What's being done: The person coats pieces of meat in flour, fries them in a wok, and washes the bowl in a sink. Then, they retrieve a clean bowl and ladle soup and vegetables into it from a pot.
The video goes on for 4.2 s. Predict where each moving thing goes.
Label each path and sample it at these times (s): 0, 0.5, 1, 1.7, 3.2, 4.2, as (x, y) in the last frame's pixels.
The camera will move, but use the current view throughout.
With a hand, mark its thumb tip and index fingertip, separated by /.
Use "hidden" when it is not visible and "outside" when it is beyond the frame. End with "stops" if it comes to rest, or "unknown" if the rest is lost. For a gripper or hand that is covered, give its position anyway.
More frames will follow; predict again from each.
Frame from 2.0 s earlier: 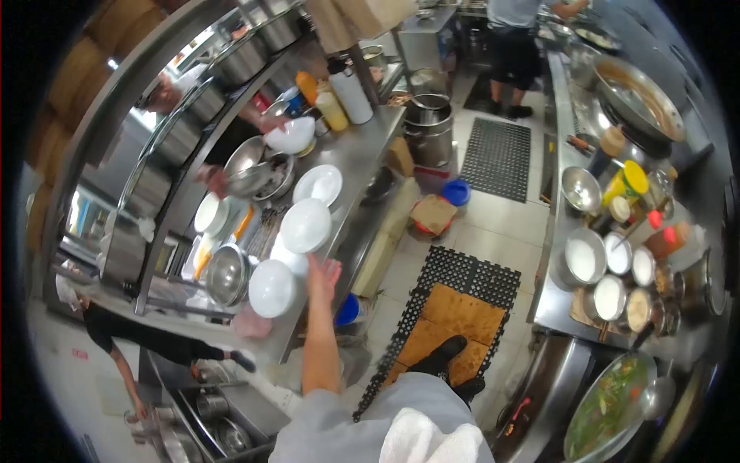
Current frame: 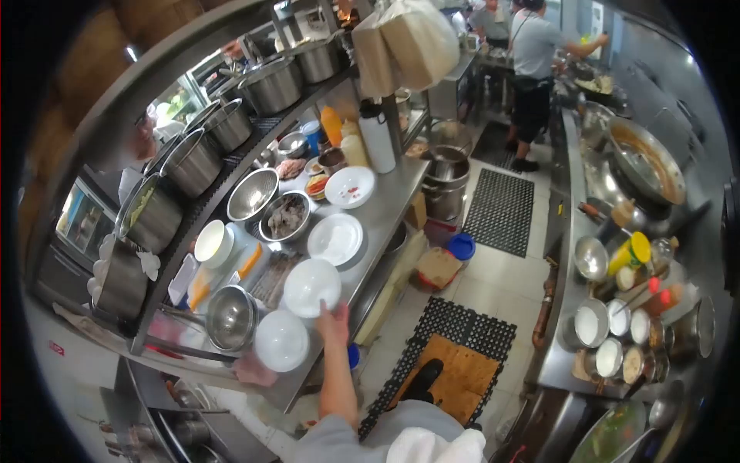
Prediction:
white bowl with red garnish: (350, 186) (355, 187) (357, 187) (537, 409) (598, 443) (620, 460)

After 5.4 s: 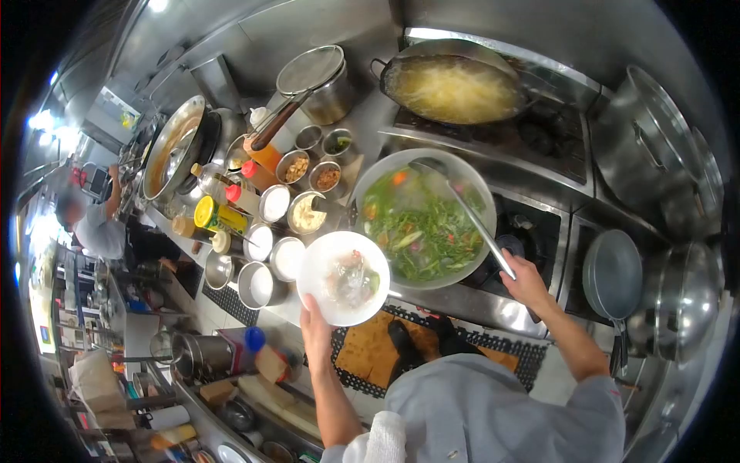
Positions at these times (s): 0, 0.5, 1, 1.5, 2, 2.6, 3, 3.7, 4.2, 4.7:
white bowl with red garnish: (343, 278) (332, 302) (331, 306) (334, 305) (342, 292) (347, 286) (349, 281) (345, 280) (347, 272) (377, 231)
long-handled steel ladle: (480, 226) (476, 236) (481, 244) (492, 248) (498, 250) (496, 269) (506, 262) (501, 273) (513, 269) (535, 239)
left hand: (308, 292)/(316, 284) (298, 317)/(306, 308) (297, 322)/(304, 315) (300, 320)/(310, 313) (306, 307)/(312, 300) (310, 302)/(317, 293) (312, 296)/(319, 289) (311, 294)/(318, 285) (313, 285)/(320, 278) (342, 236)/(354, 236)
right hand: (502, 272)/(504, 246) (499, 271)/(499, 246) (508, 270)/(505, 274) (520, 274)/(512, 274) (526, 276)/(518, 276) (525, 302)/(515, 286) (543, 286)/(540, 290) (538, 296)/(533, 301) (559, 297)/(550, 303) (606, 297)/(582, 284)

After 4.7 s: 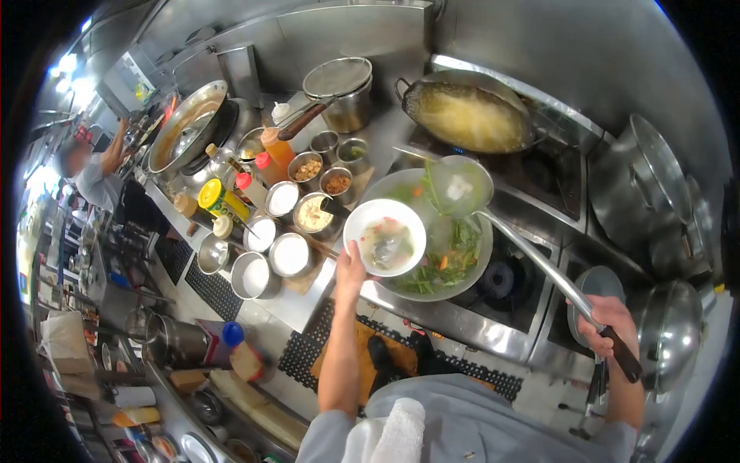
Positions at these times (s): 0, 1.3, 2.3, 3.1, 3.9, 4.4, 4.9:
white bowl with red garnish: (384, 237) (405, 225) (360, 239) (333, 264) (334, 268) (341, 266) (381, 245)
long-handled steel ladle: (535, 255) (499, 258) (475, 310) (459, 296) (456, 308) (493, 298) (534, 256)
left hand: (351, 237)/(361, 240) (372, 224)/(380, 228) (322, 241)/(331, 240) (296, 272)/(306, 269) (296, 275)/(310, 268) (304, 274)/(315, 270) (347, 246)/(356, 244)
right hand: (596, 308)/(574, 298) (547, 323)/(541, 284) (505, 364)/(507, 340) (490, 336)/(490, 310) (484, 341)/(482, 346) (527, 328)/(514, 325) (592, 304)/(569, 292)

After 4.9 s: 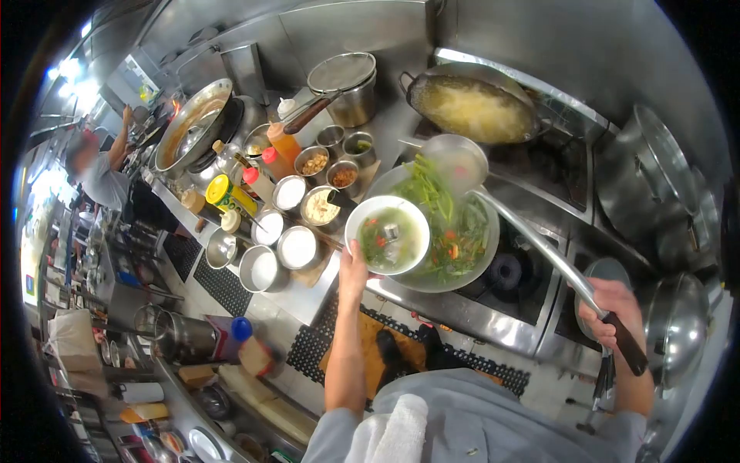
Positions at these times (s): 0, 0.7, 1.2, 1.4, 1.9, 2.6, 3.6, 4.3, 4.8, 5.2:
white bowl with red garnish: (387, 235) (409, 224) (404, 231) (397, 236) (315, 300) outside outside (170, 426) stops
long-handled steel ladle: (539, 243) (507, 258) (505, 253) (512, 236) (457, 269) (289, 404) (229, 396) (218, 361) (219, 364) (220, 396)
left hand: (354, 236)/(363, 235) (374, 220)/(383, 225) (367, 233)/(375, 234) (356, 238)/(366, 238) (268, 323)/(290, 312) outside outside (171, 441)/(178, 434) (171, 460)/(179, 460) outside
right hand: (597, 291)/(574, 280) (554, 304)/(538, 284) (553, 321)/(549, 285) (550, 312)/(547, 278) (509, 317)/(494, 296) (339, 428)/(329, 411) (248, 398)/(248, 399) (232, 368)/(230, 363) (237, 371)/(236, 366) (243, 405)/(241, 398)

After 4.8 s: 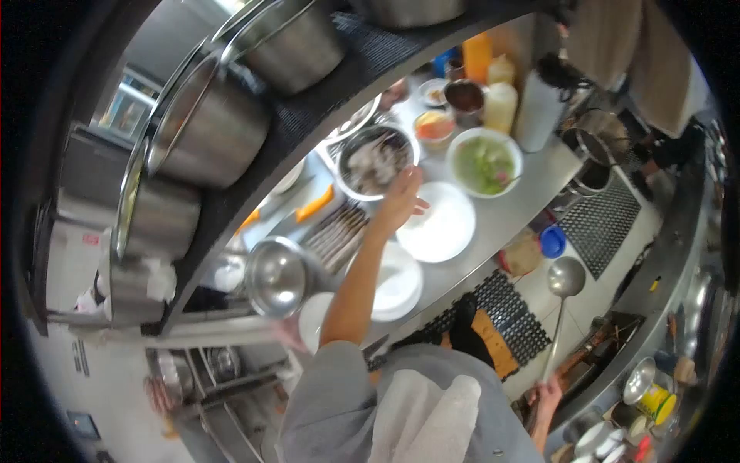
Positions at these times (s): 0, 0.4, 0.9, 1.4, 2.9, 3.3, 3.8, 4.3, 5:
plain white bowl: (320, 322) (320, 322) (337, 355) (428, 433) outside outside outside outside outside
long-handled steel ladle: (556, 333) (525, 352) outside outside outside outside outside outside outside
left hand: (418, 169)/(412, 167) (306, 347)/(308, 350) (324, 367)/(334, 355) (408, 442)/(417, 429) outside outside outside outside outside
right hand: (539, 379)/(544, 368) (502, 404)/(510, 390) outside outside outside outside outside outside outside

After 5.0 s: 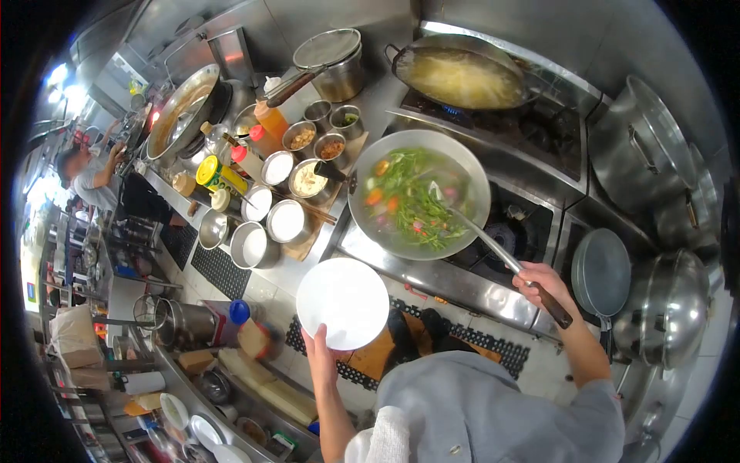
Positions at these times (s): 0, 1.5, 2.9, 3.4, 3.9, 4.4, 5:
plain white bowl: (342, 303) (406, 193) (342, 248) (331, 268) (321, 273) stops
long-handled steel ladle: (491, 244) (498, 248) (487, 208) (452, 199) (462, 216) (454, 239) (482, 239)
left hand: (319, 323)/(310, 311) (375, 196)/(379, 197) (304, 259)/(311, 255) (296, 280)/(297, 274) (287, 287)/(292, 278) (286, 291)/(293, 283) (290, 290)/(296, 284)
right hand: (522, 269)/(519, 274) (548, 299)/(530, 277) (510, 262)/(514, 235) (484, 234)/(477, 211) (499, 275)/(499, 243) (480, 293)/(481, 265) (504, 290)/(507, 264)

